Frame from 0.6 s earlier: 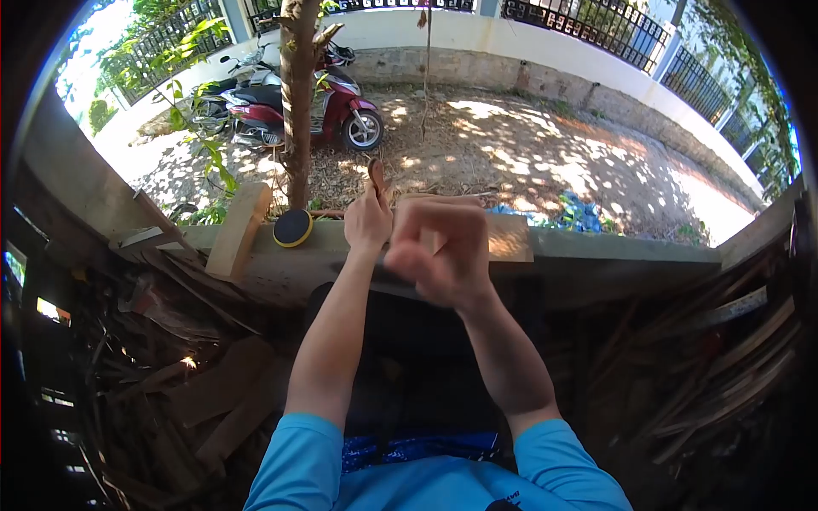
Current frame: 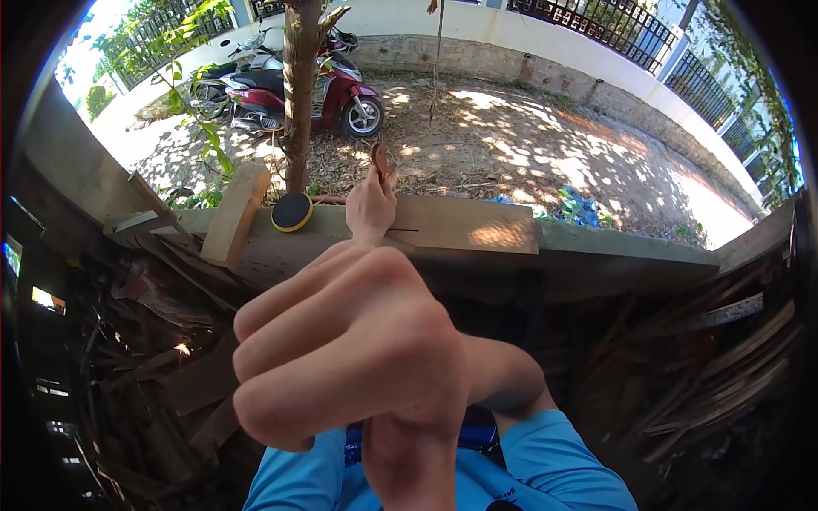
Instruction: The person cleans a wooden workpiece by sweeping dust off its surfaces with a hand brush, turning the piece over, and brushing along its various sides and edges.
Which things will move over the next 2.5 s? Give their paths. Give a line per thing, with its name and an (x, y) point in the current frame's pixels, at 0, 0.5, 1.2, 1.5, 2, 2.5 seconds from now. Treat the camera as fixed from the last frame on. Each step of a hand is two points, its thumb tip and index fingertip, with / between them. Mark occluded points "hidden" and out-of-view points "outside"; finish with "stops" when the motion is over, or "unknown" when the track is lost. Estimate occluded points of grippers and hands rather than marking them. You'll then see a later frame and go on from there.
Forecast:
wooden-handled hand brush: (383, 172) (383, 172) (384, 174) (385, 171) (378, 172) (356, 191)
left hand: (388, 177)/(379, 175) (387, 176)/(380, 176) (385, 178)/(378, 176) (386, 177)/(381, 175) (385, 175)/(377, 174) (362, 202)/(360, 196)
right hand: outside/(329, 402) outside/(352, 401) (442, 502)/(415, 503) (507, 459)/(404, 417) (452, 189)/(466, 173) (451, 189)/(466, 193)

